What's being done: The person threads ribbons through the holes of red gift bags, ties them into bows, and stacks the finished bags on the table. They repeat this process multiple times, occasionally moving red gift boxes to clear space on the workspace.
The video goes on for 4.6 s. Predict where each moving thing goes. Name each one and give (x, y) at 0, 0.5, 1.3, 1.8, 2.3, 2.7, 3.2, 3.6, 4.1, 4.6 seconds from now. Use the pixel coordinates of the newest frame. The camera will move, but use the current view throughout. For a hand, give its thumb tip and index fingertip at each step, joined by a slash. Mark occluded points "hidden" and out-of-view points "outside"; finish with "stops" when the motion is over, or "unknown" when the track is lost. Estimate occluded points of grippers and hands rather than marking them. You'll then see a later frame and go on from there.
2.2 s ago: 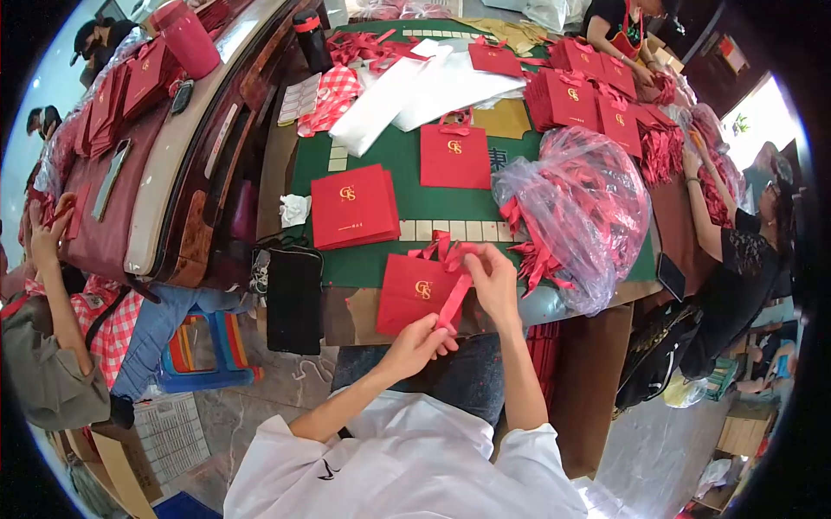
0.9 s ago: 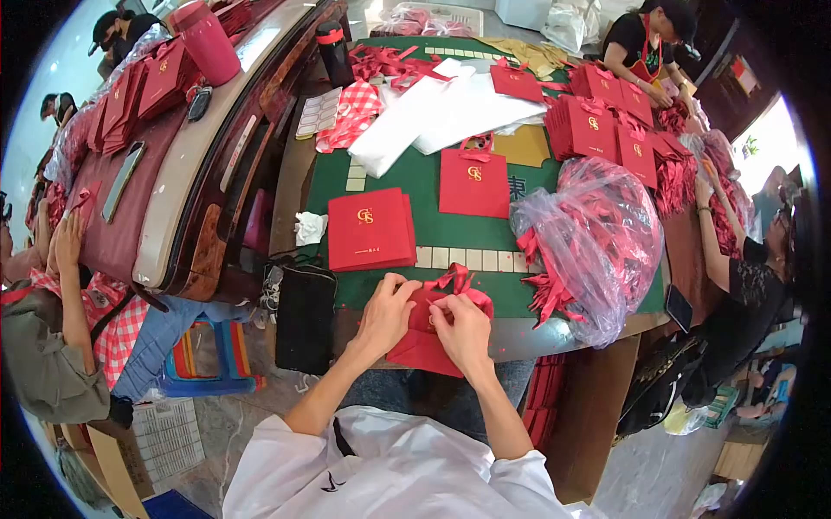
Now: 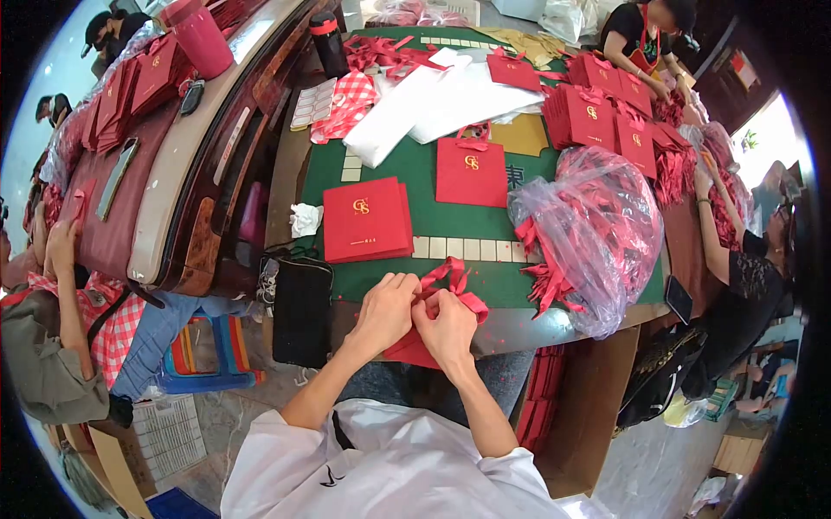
red gift bag with gold logo: (421, 332) (419, 334) (424, 344) (431, 343) (432, 336) (433, 340) (433, 344) (435, 343) (451, 331) (447, 338)
red satin ribbon: (474, 305) (474, 310) (450, 335) (454, 328) (464, 308) (455, 313) (451, 318) (453, 321) (464, 297) (474, 299)
left hand: (411, 299)/(415, 291) (412, 295)/(414, 288) (418, 307)/(418, 303) (426, 314)/(430, 309) (429, 290)/(424, 282) (441, 288)/(435, 282) (443, 290)/(439, 286) (450, 293)/(445, 287) (433, 309)/(429, 288) (427, 317)/(421, 295)
right hand: (421, 302)/(431, 306) (424, 304)/(432, 303) (433, 299)/(432, 300) (431, 299)/(431, 304) (482, 276)/(486, 278) (468, 289)/(478, 291) (454, 292)/(453, 285) (457, 288)/(456, 288) (483, 272)/(480, 279) (498, 258)/(495, 253)

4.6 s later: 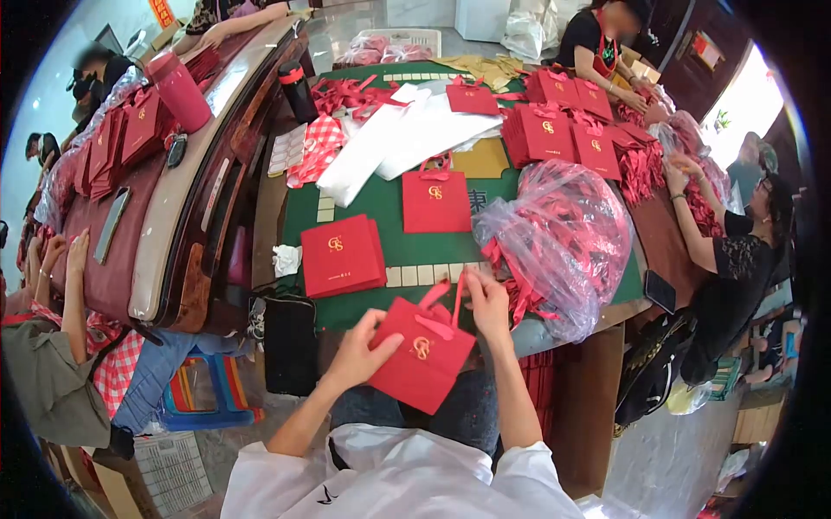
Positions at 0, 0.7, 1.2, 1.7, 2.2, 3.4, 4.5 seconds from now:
red gift bag with gold logo: (419, 356) (428, 203) (423, 208) stops
red gift bag with gold logo: (338, 254) (338, 254) (344, 258) (403, 319) (420, 352) (419, 355) (411, 345)
red satin ribbon: (444, 318) (428, 169) (423, 177) stops
red satin ribbon: hidden hidden (506, 298) (489, 308) (477, 317) (462, 311) (464, 340)
left hand: (400, 338)/(393, 319) (410, 186)/(393, 182) (349, 242)/(334, 225) (421, 295)/(408, 280) (429, 330)/(428, 315) (434, 328)/(433, 321) (437, 331)/(436, 326)
right hand: (465, 278)/(462, 274) (498, 293)/(498, 288) (467, 319)/(471, 314) (448, 335)/(451, 330) (443, 335)/(447, 330) (441, 328)/(447, 320) (438, 316)/(440, 321)

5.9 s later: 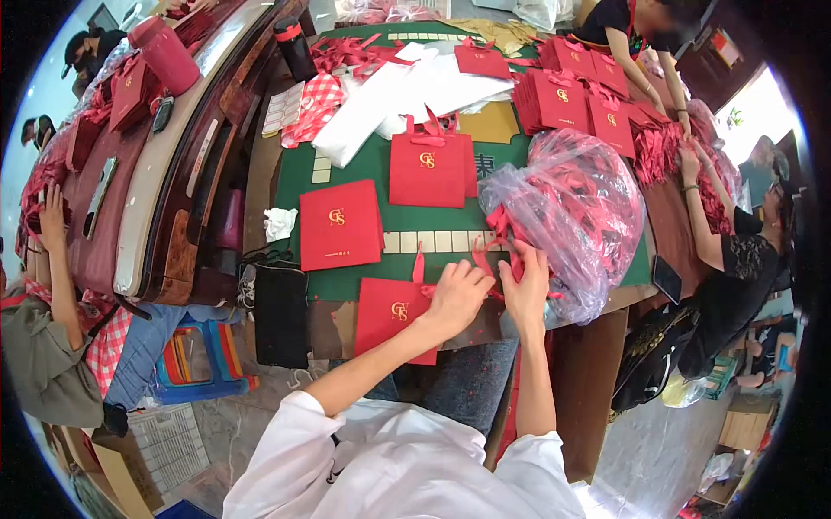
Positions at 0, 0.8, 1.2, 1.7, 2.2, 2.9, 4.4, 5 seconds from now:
red gift bag with gold logo: (396, 319) (390, 319) (394, 325) (396, 327) (407, 331) (401, 337) (401, 344) (405, 350)
red satin ribbon: (421, 275) (419, 269) (427, 281) (429, 280) (437, 278) (426, 282) (423, 288) (407, 292)
left hand: (484, 294)/(490, 281) (434, 315)/(433, 306) (418, 318)/(418, 312) (408, 316)/(407, 312) (393, 308)/(390, 283) (386, 315)/(388, 294) (378, 310)/(380, 307) (386, 325)/(385, 317)
right hand: (509, 260)/(516, 248) (427, 286)/(423, 281) (429, 312)/(427, 305) (412, 308)/(412, 303) (413, 306)/(416, 301) (400, 308)/(403, 304) (385, 320)/(397, 317) (402, 312)/(405, 311)

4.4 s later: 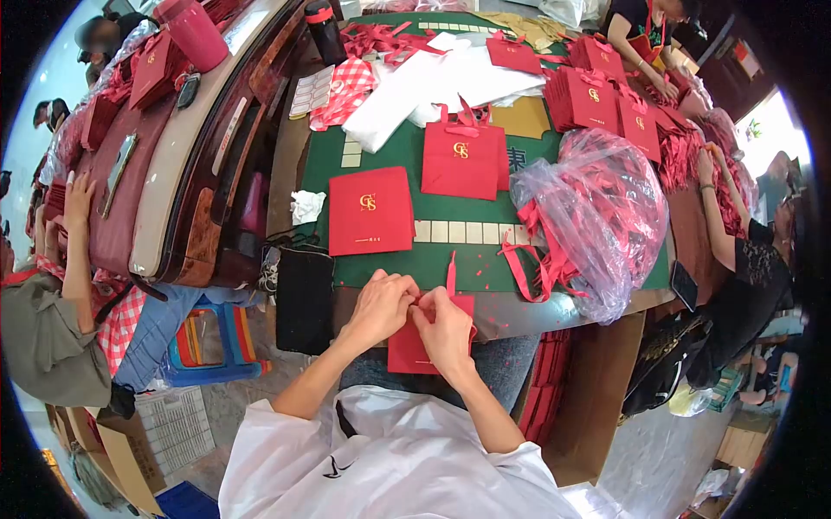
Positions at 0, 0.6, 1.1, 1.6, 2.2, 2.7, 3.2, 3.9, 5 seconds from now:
red gift bag with gold logo: (426, 335) (431, 341) (424, 340) (442, 332) (441, 335) (444, 336) (461, 319) (437, 325) (449, 314)
red satin ribbon: (452, 279) (437, 282) (450, 347) (452, 308) (459, 305) (462, 309) (480, 290) (455, 282) (447, 249)
left hand: (407, 299)/(409, 296) (414, 314)/(415, 306) (414, 320)/(423, 318) (425, 308)/(431, 305) (455, 284)/(450, 270) (459, 280)/(452, 279) (449, 321)/(446, 278) (422, 328)/(421, 292) (454, 296)/(454, 277)
right hand: (413, 310)/(426, 307) (432, 302)/(434, 302) (423, 307)/(419, 308) (450, 265)/(452, 274) (469, 283)/(475, 278) (467, 275)/(468, 273) (496, 261)/(495, 263) (490, 247)/(496, 246) (515, 253)/(517, 246)

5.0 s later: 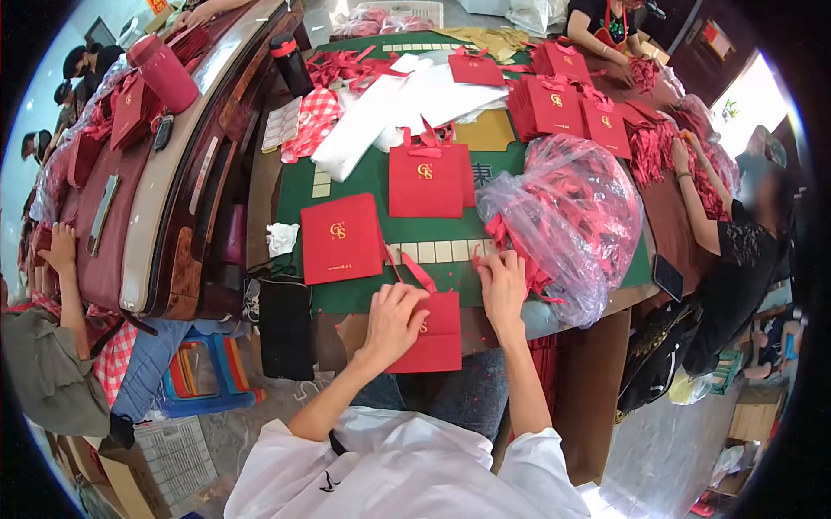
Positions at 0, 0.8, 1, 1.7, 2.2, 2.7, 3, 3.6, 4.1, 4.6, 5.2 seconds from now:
red gift bag with gold logo: (423, 332) (427, 337) (428, 337) (422, 343) (411, 341) (420, 336) (411, 342) (405, 341) (427, 322) (427, 322) (418, 323)
red satin ribbon: (415, 270) (418, 274) (418, 274) (421, 286) (429, 288) (430, 283) (422, 277) (414, 271) (423, 259) stops
red satin ribbon: (483, 261) (485, 291) (485, 291) (482, 287) (478, 341) (470, 325) (467, 311) (445, 311) (468, 320) (448, 317) (460, 297)
left hand: (427, 314)/(425, 297) (424, 315)/(430, 299) (426, 314)/(433, 302) (434, 326)/(428, 315) (439, 327)/(440, 322) (443, 321)/(437, 316) (423, 316)/(416, 308) (416, 308)/(411, 299) (451, 312)/(449, 297) (407, 343)/(411, 340) (403, 320)/(404, 302)
right hand: (485, 267)/(486, 260) (447, 314)/(451, 310) (445, 311)/(450, 307) (448, 304)/(452, 301) (449, 316)/(448, 317) (452, 270)/(454, 277) (486, 286)/(487, 279) (471, 330)/(476, 330) (471, 307)/(469, 304) (469, 319)/(472, 313) (418, 313)/(423, 311)

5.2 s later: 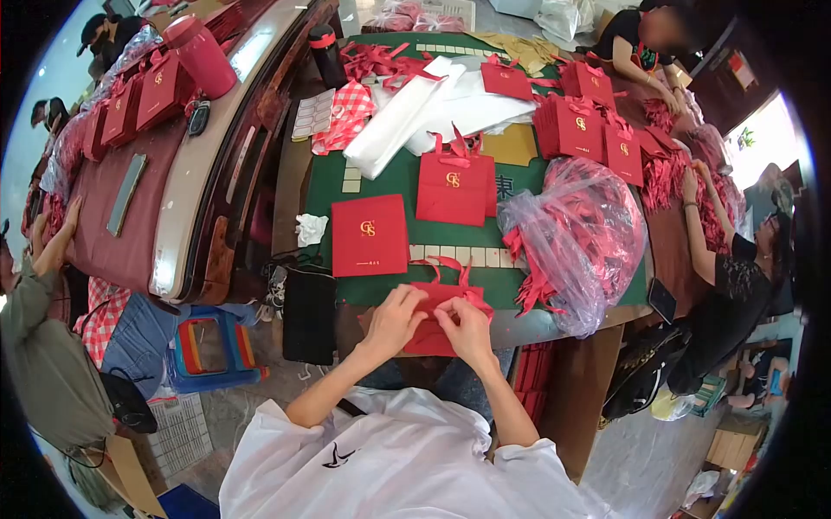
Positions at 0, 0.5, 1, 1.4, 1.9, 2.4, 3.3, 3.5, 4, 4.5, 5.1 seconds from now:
red gift bag with gold logo: (436, 320) (440, 322) (452, 320) (448, 329) (446, 337) (447, 337) (449, 337) (450, 337) (455, 325) (452, 332) (448, 192)
red satin ribbon: (445, 263) (446, 262) (442, 260) (444, 268) (447, 277) (460, 277) hidden hidden (461, 275) (473, 270) (450, 143)
red satin ribbon: (476, 301) (479, 303) (479, 300) (450, 311) (470, 343) (457, 327) (460, 327) (460, 327) (467, 313) (470, 294) (454, 159)
left hand: (424, 317)/(426, 301) (421, 299)/(425, 285) (424, 298)/(426, 293) (435, 305)/(429, 297) (446, 314)/(443, 310) (432, 297)/(430, 292) (456, 283)/(452, 279) (457, 284)/(453, 280) (448, 314)/(438, 280) (443, 332)/(439, 290) (436, 184)/(428, 166)
right hand: (438, 312)/(442, 311) (435, 299)/(442, 301) (435, 301)/(441, 300) (450, 295)/(452, 292) (444, 303)/(447, 306) (481, 268)/(484, 271) (464, 278)/(462, 276) (465, 278)/(462, 277) (482, 269)/(480, 271) (491, 248)/(490, 246) (490, 296)/(492, 289)

